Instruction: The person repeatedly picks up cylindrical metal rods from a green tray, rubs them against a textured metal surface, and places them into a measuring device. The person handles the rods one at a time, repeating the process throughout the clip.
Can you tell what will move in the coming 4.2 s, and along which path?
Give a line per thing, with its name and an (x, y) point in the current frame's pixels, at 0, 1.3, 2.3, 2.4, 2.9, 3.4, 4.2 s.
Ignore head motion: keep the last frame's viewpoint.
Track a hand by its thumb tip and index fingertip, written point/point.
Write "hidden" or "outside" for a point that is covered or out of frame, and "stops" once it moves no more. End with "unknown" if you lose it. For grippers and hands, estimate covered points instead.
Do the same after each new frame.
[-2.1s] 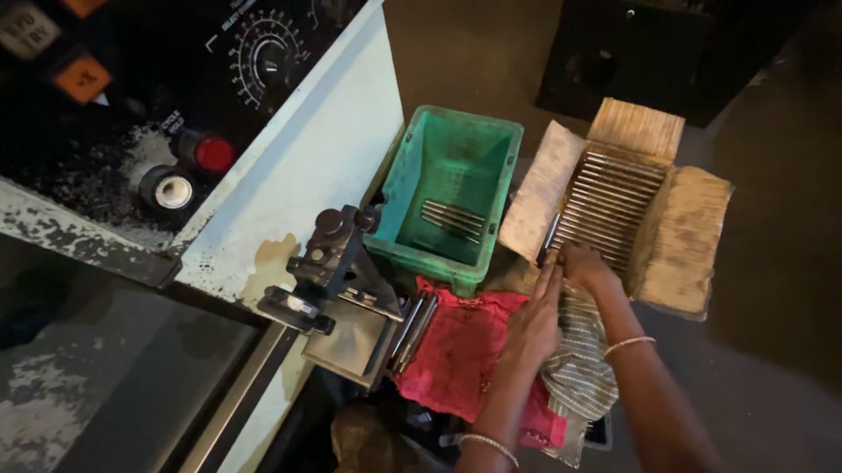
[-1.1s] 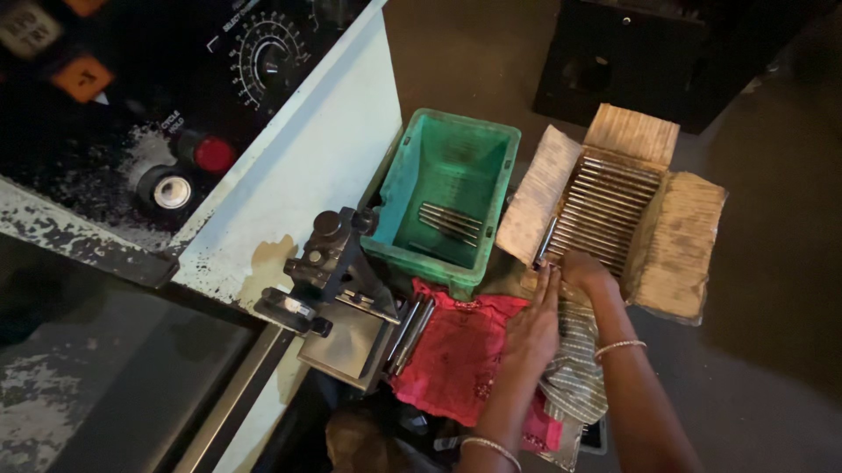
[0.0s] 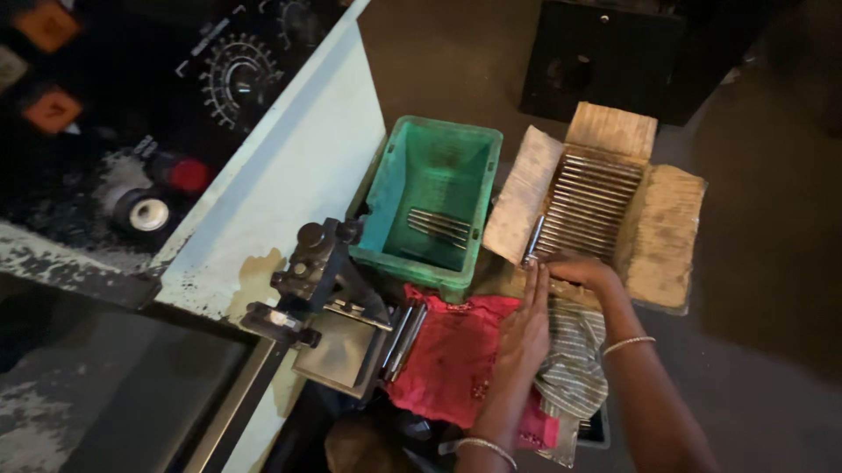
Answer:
bunch of steel rods: hidden (538, 249) (409, 355) (394, 370) (397, 342) (393, 348) (396, 354)
left hand: (533, 323)/(537, 264) (508, 297)/(508, 278) (388, 362)/(409, 366) (369, 364)/(392, 357) (359, 376)/(374, 361) (373, 391)/(362, 360) (377, 432)/(379, 414)
right hand: (542, 269)/(536, 266) (513, 252)/(524, 252) (384, 360)/(402, 344) (387, 387)/(388, 363) (386, 370)/(367, 360) (413, 404)/(379, 355) (389, 425)/(387, 382)

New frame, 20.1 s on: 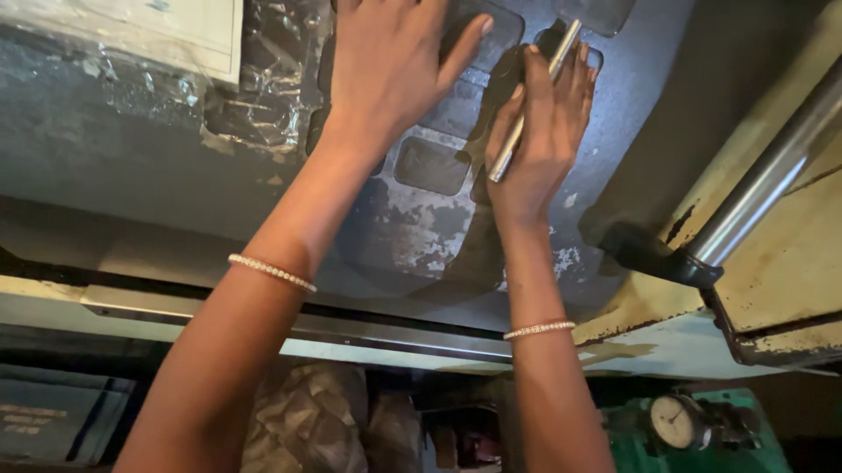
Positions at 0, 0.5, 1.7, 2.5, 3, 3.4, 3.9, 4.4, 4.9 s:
single steel rod: (534, 101) (522, 124) (689, 382) (676, 381) (642, 333) (593, 316) (541, 281) (486, 174) (398, 99)
single steel rod: hidden hidden hidden hidden hidden hidden (443, 79) (443, 79) (405, 87)
grey sliding machine door with handle: (355, 164) (355, 164) (382, 190) (391, 203) (375, 186) (304, 140) (174, 87) (186, 47) outside
right hand: (524, 92)/(536, 49) (511, 117)/(524, 72) (696, 355)/(704, 336) (685, 344)/(691, 320) (638, 310)/(643, 280) (590, 296)/(592, 266) (539, 259)/(541, 228) (494, 126)/(451, 130) (394, 80)/(379, 81)

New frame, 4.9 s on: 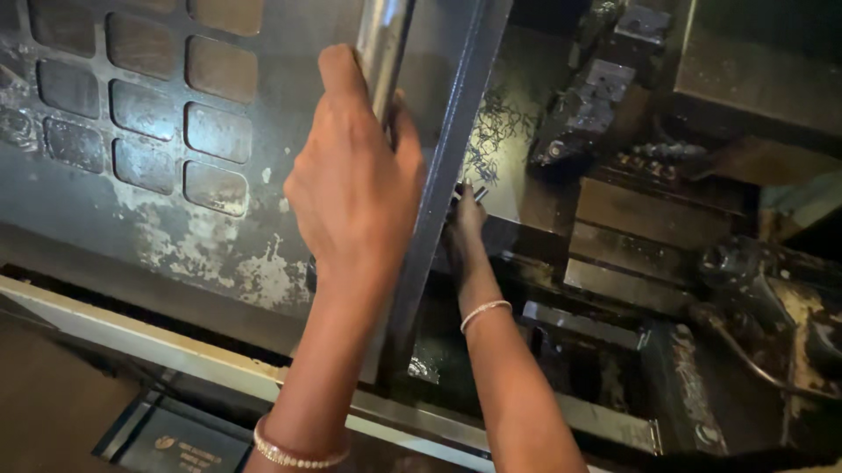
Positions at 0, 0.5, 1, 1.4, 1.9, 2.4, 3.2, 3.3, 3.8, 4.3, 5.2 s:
single steel rod: (458, 193) (460, 191) (483, 184) (477, 191) (483, 191) (484, 195) (489, 190) (491, 187) (486, 194) (478, 210) (571, 380)
grey sliding machine door with handle: (210, 184) (214, 185) (214, 186) (212, 183) (202, 177) (201, 185) (237, 182) (241, 177) (244, 177) (201, 173) (158, 213)
left hand: (395, 100)/(347, 77) (394, 99)/(342, 70) (395, 105)/(340, 70) (396, 106)/(343, 69) (400, 109)/(344, 72) (408, 106)/(353, 65) (409, 104)/(349, 62) (409, 104)/(350, 64) (409, 107)/(348, 63) (407, 107)/(358, 74) (395, 207)/(381, 193)
right hand: (471, 180)/(458, 182) (475, 179)/(461, 187) (529, 167)/(507, 170) (494, 178)/(480, 181) (468, 178)/(452, 188) (466, 185)/(478, 192) (476, 189)/(484, 191) (477, 189)/(483, 190) (472, 190)/(479, 193) (464, 195)/(464, 198) (520, 276)/(535, 276)

